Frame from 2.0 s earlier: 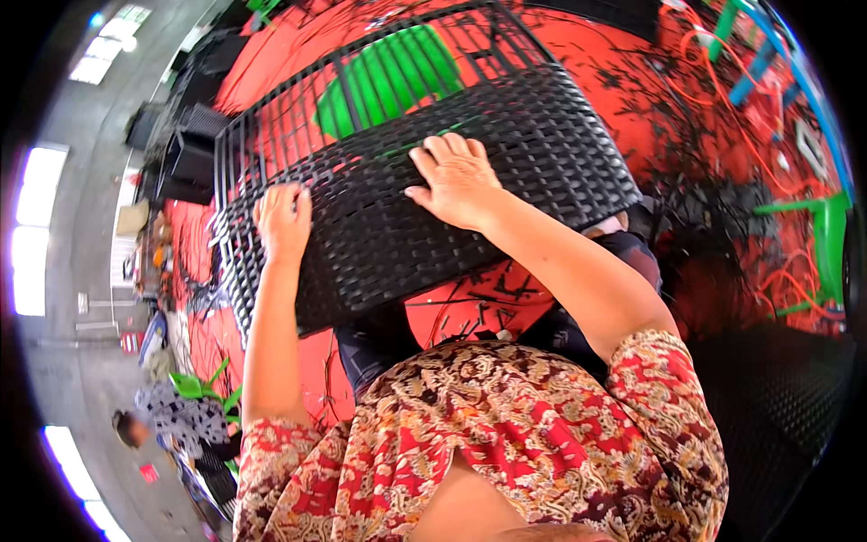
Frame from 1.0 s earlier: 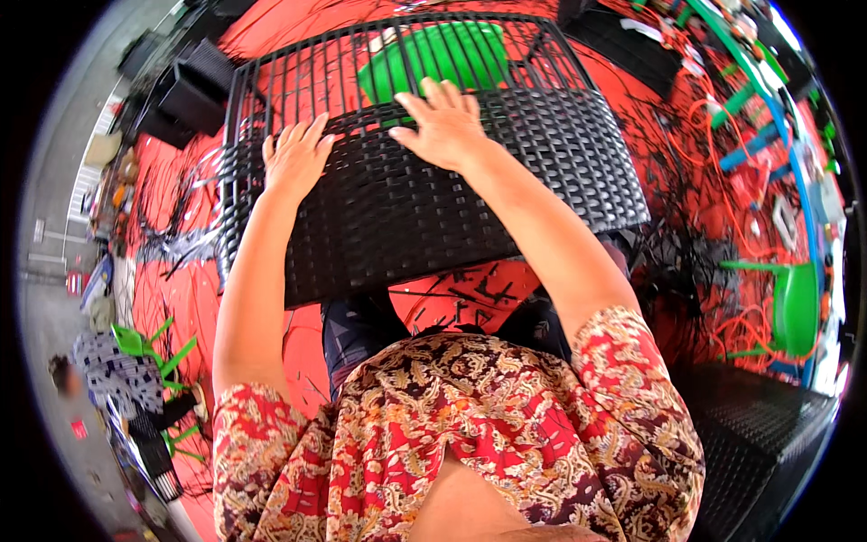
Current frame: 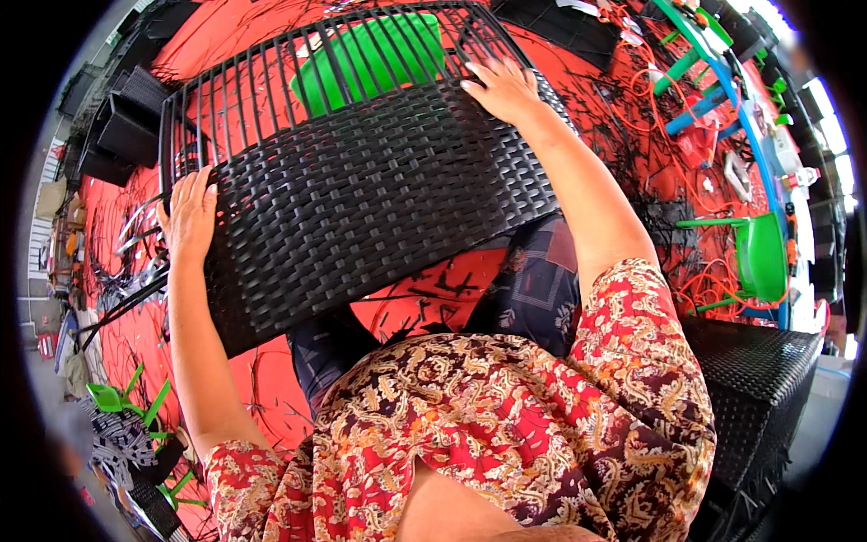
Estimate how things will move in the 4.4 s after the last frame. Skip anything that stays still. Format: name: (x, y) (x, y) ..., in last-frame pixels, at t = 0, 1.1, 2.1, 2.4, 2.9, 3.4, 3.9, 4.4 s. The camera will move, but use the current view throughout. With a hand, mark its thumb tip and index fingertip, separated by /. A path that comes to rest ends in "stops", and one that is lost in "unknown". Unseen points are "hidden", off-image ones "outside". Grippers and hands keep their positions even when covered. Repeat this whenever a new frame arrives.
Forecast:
black woven rattan furniture frame: (359, 163) (316, 187) (313, 182) (301, 197) (278, 217) (330, 163) (364, 149) (330, 177)
left hand: (211, 188)/(204, 168) (207, 211)/(199, 188) (224, 188)/(217, 165) (201, 221)/(188, 199) (281, 340)/(294, 330) (271, 289)/(292, 268) (247, 305)/(254, 285) (217, 333)/(223, 303)
right hand: (465, 86)/(475, 63) (288, 157)/(283, 125) (254, 194)/(247, 153) unknown

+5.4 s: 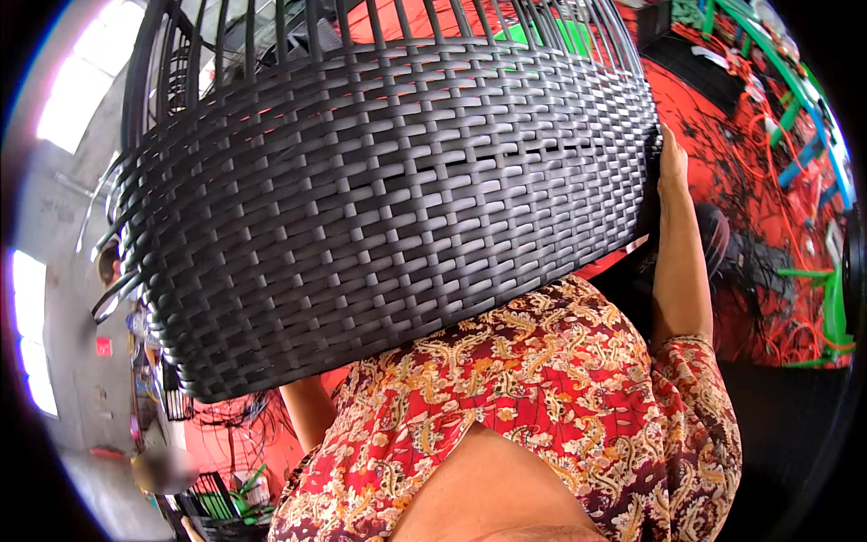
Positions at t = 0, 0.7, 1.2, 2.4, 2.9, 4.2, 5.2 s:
black woven rattan furniture frame: (393, 163) (333, 112) (387, 94) (362, 36) (337, 37) (528, 10) outside
right hand: (664, 123)/(650, 132) (594, 78)/(587, 91) (579, 135)/(588, 147) (512, 77)/(497, 44) (468, 48)/(458, 16) (706, 38)/(720, 7) outside

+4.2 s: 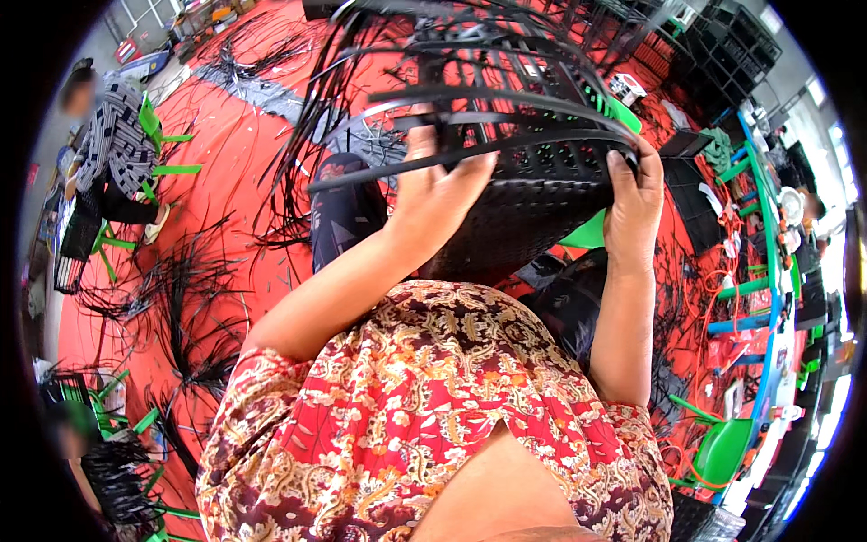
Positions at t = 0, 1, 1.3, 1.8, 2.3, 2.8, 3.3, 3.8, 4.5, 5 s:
black woven rattan furniture frame: (508, 142) (463, 124) (473, 131) (466, 128) (466, 128) (466, 134) (451, 132) (442, 133) (441, 127) (440, 136)
black plastic weaving strip: hidden (551, 121) (573, 129) (645, 137) (663, 171) (590, 171) (557, 185) (530, 171) (524, 179) (516, 188)
left hand: (467, 137)/(459, 113) (374, 76)/(384, 81) (388, 86)/(400, 94) (374, 141)/(359, 102) (509, 128)/(531, 118) (553, 111)/(571, 112) (506, 114)/(522, 112) (480, 113)/(497, 101) (483, 70)/(490, 77) (500, 77)/(494, 92)
right hand: (611, 153)/(621, 130) (545, 137)/(565, 125) (572, 146)/(586, 135) (746, 90)/(732, 83) (733, 183)/(736, 155) (615, 197)/(601, 185) (568, 211)/(538, 211) (558, 220)/(519, 208) (523, 210)/(512, 225) (514, 227)/(498, 235)

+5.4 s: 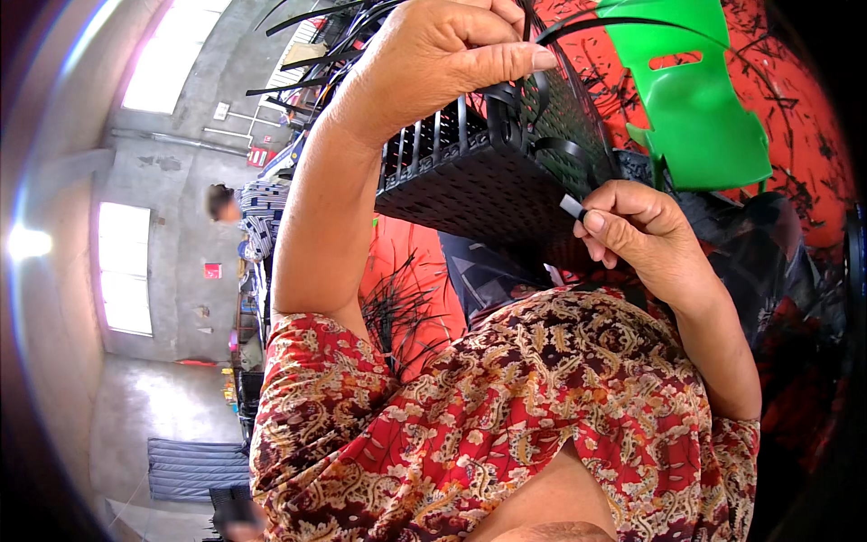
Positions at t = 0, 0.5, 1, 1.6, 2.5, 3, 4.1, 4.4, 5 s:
black woven rattan furniture frame: (488, 135) (501, 128) (510, 133) (501, 143) (492, 70) (487, 96) (481, 138) (482, 140) (487, 144)
black plastic weaving strip: (580, 163) (574, 127) (628, 139) (647, 171) (504, 135) (443, 180) (586, 289) (591, 287) (607, 253)
left hand: (539, 69)/(516, 71) (554, 56)/(557, 61) (542, 85)/(565, 73) (528, 95)/(538, 92) (480, 163)/(477, 148) (413, 209)/(410, 192) (397, 234)/(396, 221) (403, 233)/(401, 220) (401, 210)/(401, 196)
right hand: (587, 217)/(581, 233) (564, 98)/(571, 100) (596, 83)/(602, 92) (579, 106)/(591, 111) (517, 158)/(540, 137) (478, 234)/(455, 191) outside/(476, 13) (444, 5)/(471, 19) outside/(482, 9)

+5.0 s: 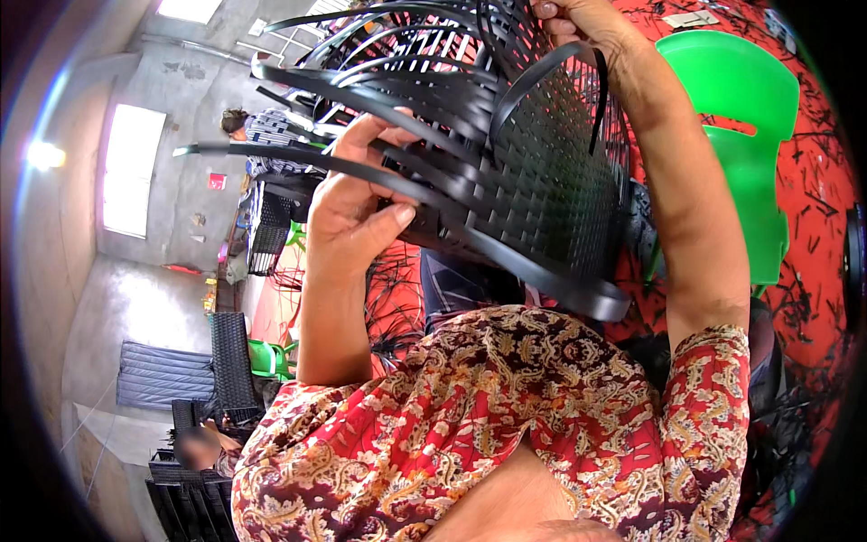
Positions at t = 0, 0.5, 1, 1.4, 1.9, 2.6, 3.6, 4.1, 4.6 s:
black woven rattan furniture frame: (508, 142) (512, 155) (530, 153) (522, 144) (525, 143) (531, 133) (530, 141) (506, 143) (506, 143)
black plastic weaving strip: (583, 298) (629, 227) (670, 172) (652, 144) (645, 139) (607, 198) (612, 239) (613, 234) (615, 232)
left hand: (408, 207)/(412, 193) (448, 185)/(445, 182) (473, 147)/(477, 147) (460, 126)/(466, 122) (443, 113)/(456, 106) (469, 122)/(479, 112) (493, 103)/(482, 99) (599, 119)/(572, 86) (621, 124)/(607, 101)
right hand: outside/(543, 8) (687, 17)/(679, 1) (814, 219)/(810, 187) (686, 223)/(678, 202) (634, 192)/(632, 145) (650, 229)/(639, 207) (674, 241)/(643, 241) (669, 236)/(645, 239) (674, 243)/(649, 242)

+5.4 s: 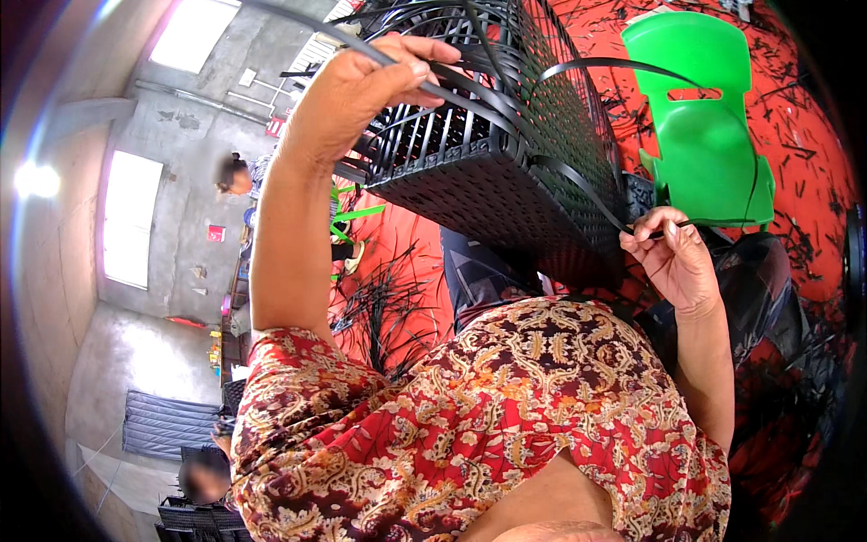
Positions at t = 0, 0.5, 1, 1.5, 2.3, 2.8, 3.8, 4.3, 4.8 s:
black woven rattan furniture frame: (501, 142) (501, 142) (501, 142) (501, 142) (501, 142) (501, 142) (544, 153) (548, 150) (547, 162)
black plastic weaving strip: (620, 225) (629, 227) (624, 234) (622, 252) (615, 263) (692, 212) (598, 163) (584, 166) (574, 156)
left hand: (420, 66)/(441, 76) (395, 123)/(421, 119) (378, 148)/(403, 142) (366, 161)/(392, 153) (357, 174)/(383, 163) (378, 140)/(390, 125) (525, 148)/(526, 124) (530, 149)/(535, 126) (550, 130)/(535, 120)
right hand: (677, 221)/(653, 227) (690, 231)/(665, 233) (690, 242)/(664, 238) (690, 274)/(673, 254) (710, 259)/(688, 236) unknown

